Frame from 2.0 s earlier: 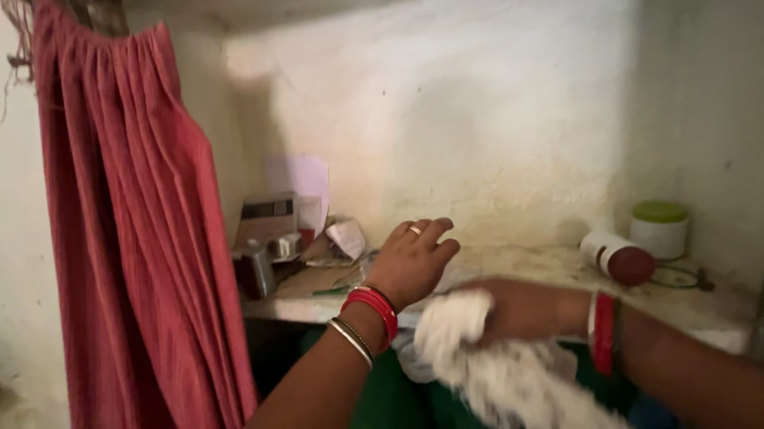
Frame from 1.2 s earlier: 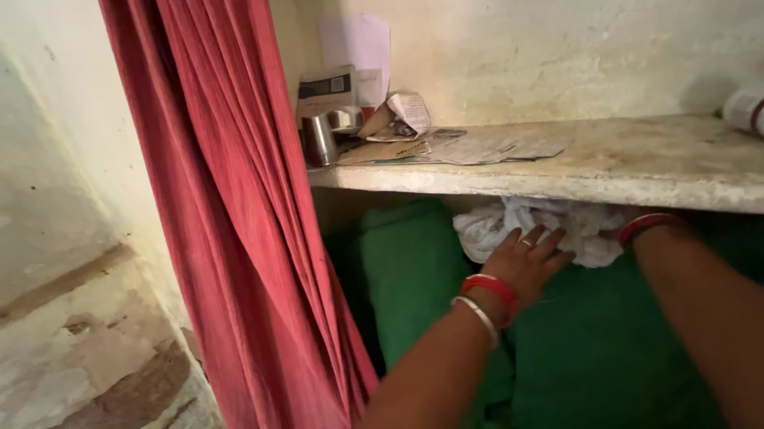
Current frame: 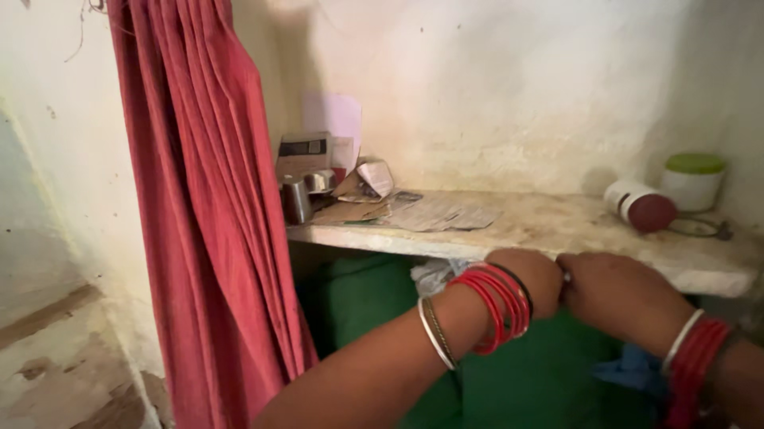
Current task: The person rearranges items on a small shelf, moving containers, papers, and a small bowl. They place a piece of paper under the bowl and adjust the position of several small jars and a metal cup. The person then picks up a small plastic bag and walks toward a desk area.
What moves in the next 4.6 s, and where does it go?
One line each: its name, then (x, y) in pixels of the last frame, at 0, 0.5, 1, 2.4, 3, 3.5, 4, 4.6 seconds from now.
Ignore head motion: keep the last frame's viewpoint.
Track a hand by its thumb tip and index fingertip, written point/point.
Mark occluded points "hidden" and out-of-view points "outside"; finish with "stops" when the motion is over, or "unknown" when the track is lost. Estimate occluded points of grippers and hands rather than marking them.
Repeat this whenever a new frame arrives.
white jar with maroon lid: (640, 205) (633, 198) (627, 192) (564, 181) (543, 139) (538, 146) hidden hidden
white jar with green lid: (692, 182) (692, 182) (692, 182) (673, 171) (552, 160) (537, 161) stops
blue tape ring: hidden hidden (606, 189) (606, 189) (606, 189) (596, 190) (672, 211) (673, 219)
left hand: (547, 296)/(546, 293) (577, 211)/(592, 194) (557, 183)/(574, 164) (584, 172)/(556, 160) (558, 141)/(527, 125) (549, 144)/(519, 131) (550, 152)/(523, 144) (551, 147)/(527, 138)
right hand: (561, 288)/(563, 280) (609, 221)/(610, 187) (629, 208)/(638, 174) (676, 188)/(666, 157) (576, 173)/(576, 146) (613, 199)/(615, 197) (672, 216)/(691, 214) (667, 223)/(693, 220)

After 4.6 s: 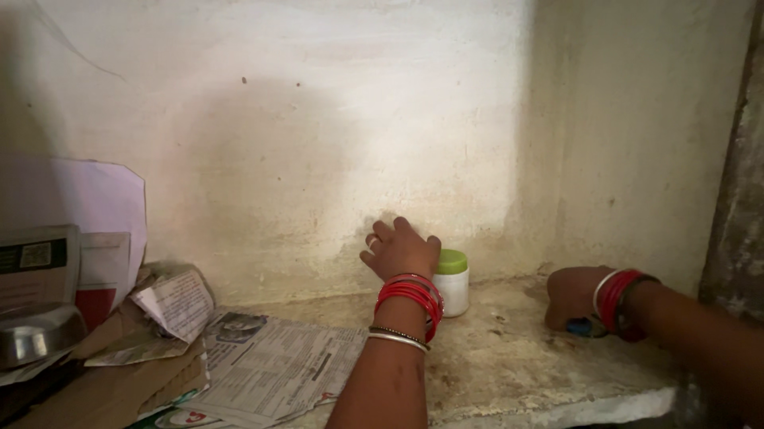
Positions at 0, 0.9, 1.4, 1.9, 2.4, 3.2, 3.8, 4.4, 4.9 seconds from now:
white jar with green lid: (451, 282) (451, 282) (451, 282) (451, 282) (451, 282) (451, 282) (451, 282) (449, 284) (535, 267)
blue tape ring: (580, 327) hidden hidden hidden hidden (577, 254) (397, 224) (400, 231) (478, 248)
thin green bangle: (580, 322) (579, 322) (554, 296) (529, 270) (551, 282) (476, 296) (374, 239) (388, 232) (460, 255)
long metal nail: (618, 320) (618, 320) (618, 320) (599, 295) (581, 272) (526, 249) (356, 194) (382, 195) (464, 212)
left hand: (430, 242)/(399, 230) (472, 236)/(453, 212) (518, 250)/(522, 220) (526, 255)/(517, 261) (547, 259)/(544, 253) (484, 253)/(486, 248) (372, 206)/(381, 214) (386, 211)/(394, 212) (467, 221)/(472, 224)
right hand: (562, 324)/(582, 317) (600, 321)/(598, 317) (574, 287)/(576, 282) (616, 304)/(613, 301) (590, 285)/(605, 280) (549, 234)/(553, 251) (415, 223)/(408, 201) (433, 283)/(436, 233) (518, 261)/(524, 232)

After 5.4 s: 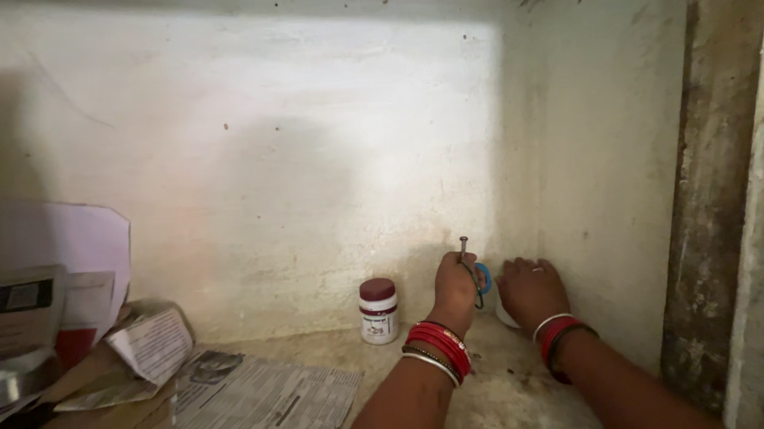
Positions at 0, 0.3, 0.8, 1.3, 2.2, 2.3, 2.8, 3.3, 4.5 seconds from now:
white jar with maroon lid: (378, 311) (378, 311) (378, 311) (378, 311) (376, 319) (378, 318) (535, 330) (565, 327) hidden
white jar with green lid: (507, 307) (500, 307) (514, 294) (514, 301) (522, 297) stops
blue tape ring: (481, 278) (475, 276) (467, 266) (452, 261) (363, 279) (365, 280) (418, 291) (488, 331) (304, 410)
thin green bangle: (473, 285) (464, 284) (456, 277) (443, 275) (352, 281) (352, 282) (402, 294) (477, 326) outside
long metal nail: (463, 249) (456, 248) (450, 235) (432, 231) (336, 257) (338, 258) (408, 255) (490, 288) (297, 360)
left hand: (470, 254)/(477, 259) (464, 252)/(472, 257) (455, 244)/(464, 246) (439, 239)/(448, 241) (344, 259)/(357, 264) (348, 259)/(360, 262) (413, 265)/(421, 271) (490, 300)/(494, 307) (295, 371)/(307, 374)
right hand: (501, 281)/(510, 270) (506, 289)/(485, 261) (499, 285)/(512, 254) (508, 283)/(528, 266) (360, 306)/(377, 287) (365, 303)/(385, 287) (507, 311)/(512, 282) (553, 310)/(564, 285) (369, 350)/(397, 357)

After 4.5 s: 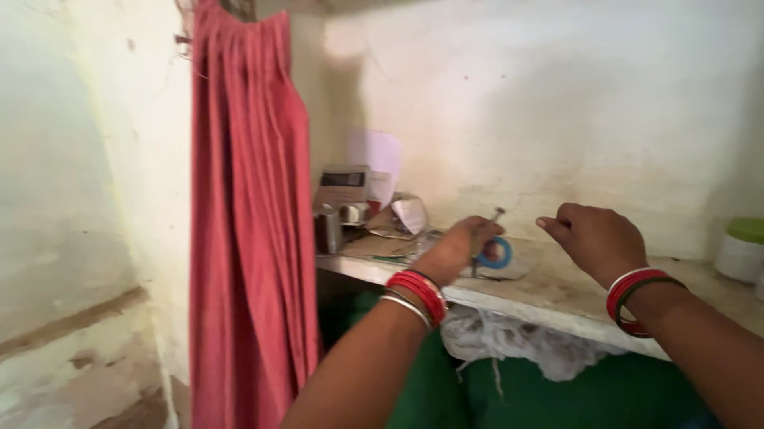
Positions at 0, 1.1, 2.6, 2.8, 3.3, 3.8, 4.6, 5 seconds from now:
blue tape ring: (494, 251) (266, 187) (413, 189) (469, 196) (579, 215) (569, 228) (465, 191) (337, 161)
thin green bangle: (474, 260) (246, 187) (398, 190) (453, 197) (562, 213) (554, 226) (451, 195) (326, 164)
long metal nail: (495, 217) (274, 159) (418, 159) (478, 165) (594, 181) (581, 197) (474, 162) (333, 134)
small steel bowl: (352, 213) (352, 213) (510, 185) (585, 187) (712, 200) (655, 244) (636, 241) (636, 241)
red curtain: (251, 220) (224, 118) (260, 148) (260, 148) (260, 148) (260, 148) (260, 148) (243, 140)
left hand: (493, 226)/(499, 235) (267, 168)/(278, 172) (413, 166)/(423, 174) (473, 173)/(481, 182) (589, 192)/(592, 199) (578, 205)/(581, 213) (467, 170)/(472, 176) (333, 139)/(340, 146)
right hand: (542, 222)/(564, 237) (357, 193)/(364, 191) (502, 176)/(528, 160) (576, 178)/(617, 163) (697, 204)/outside (656, 255)/(676, 253) (488, 211)/(498, 202) (334, 229)/(330, 193)

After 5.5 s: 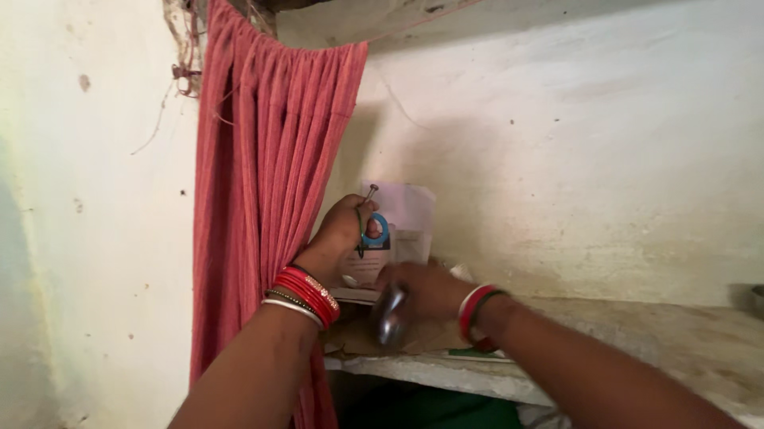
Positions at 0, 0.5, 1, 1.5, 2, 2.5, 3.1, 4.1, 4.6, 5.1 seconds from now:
blue tape ring: (375, 230) (491, 225) (643, 249) (640, 271) (664, 279) (680, 287) (625, 307) (658, 306) outside outside
thin green bangle: (361, 232) (471, 227) (602, 250) (597, 272) (613, 278) (629, 285) (604, 314) (641, 319) outside hidden
long metal nail: (370, 194) (475, 190) (608, 210) (601, 238) (621, 246) (639, 251) (608, 281) hidden hidden hidden
steel cup: (392, 316) (654, 218) outside outside outside outside stops
left hand: (369, 202)/(377, 211) (477, 201)/(480, 208) (609, 222)/(608, 229) (605, 247)/(602, 254) (622, 256)/(623, 265) (640, 261)/(641, 273) (598, 294)/(600, 294) (639, 299)/(641, 290) outside outside
right hand: (396, 321)/(384, 286) (657, 211)/(698, 182) outside outside (727, 259)/(728, 246) (664, 275)/(661, 286) (651, 273)/(639, 265) outside outside outside

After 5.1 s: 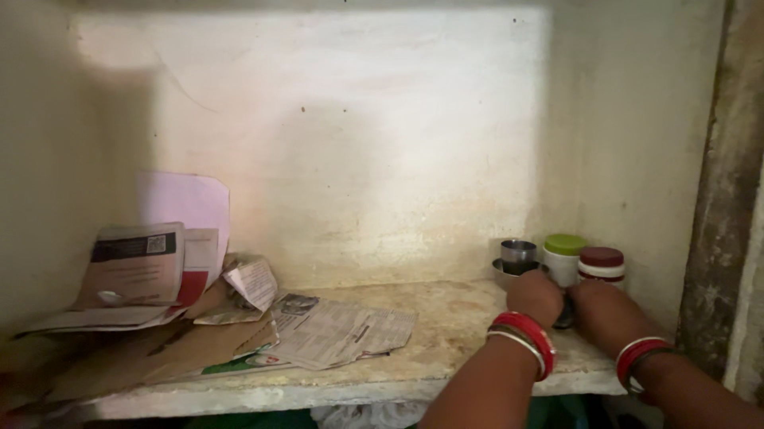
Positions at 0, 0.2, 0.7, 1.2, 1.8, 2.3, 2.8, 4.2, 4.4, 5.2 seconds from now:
crumpled printed paper slip: (251, 285) (251, 285) (251, 285) (251, 285) (260, 285) (292, 283) (361, 292) (499, 259) (555, 230) (403, 276)
small crinkled plastic packet: hidden hidden hidden hidden hidden (225, 302) (314, 311) (448, 277) (446, 272) (321, 316)
left hand: (555, 287)/(548, 290) (554, 285)/(548, 291) (517, 275)/(511, 282) (365, 253)/(363, 264) (158, 238)/(159, 243) (198, 260)/(197, 267) (316, 298)/(303, 302) (439, 270)/(440, 274) (436, 259)/(441, 267) (365, 252)/(375, 282)
right hand: (566, 311)/(564, 309) (556, 311)/(566, 303) (545, 312)/(562, 317) (417, 276)/(435, 281) (243, 296)/(259, 279) (297, 278)/(300, 269) (363, 282)/(369, 272) (528, 244)/(534, 236) (586, 222)/(588, 210) (405, 229)/(385, 254)

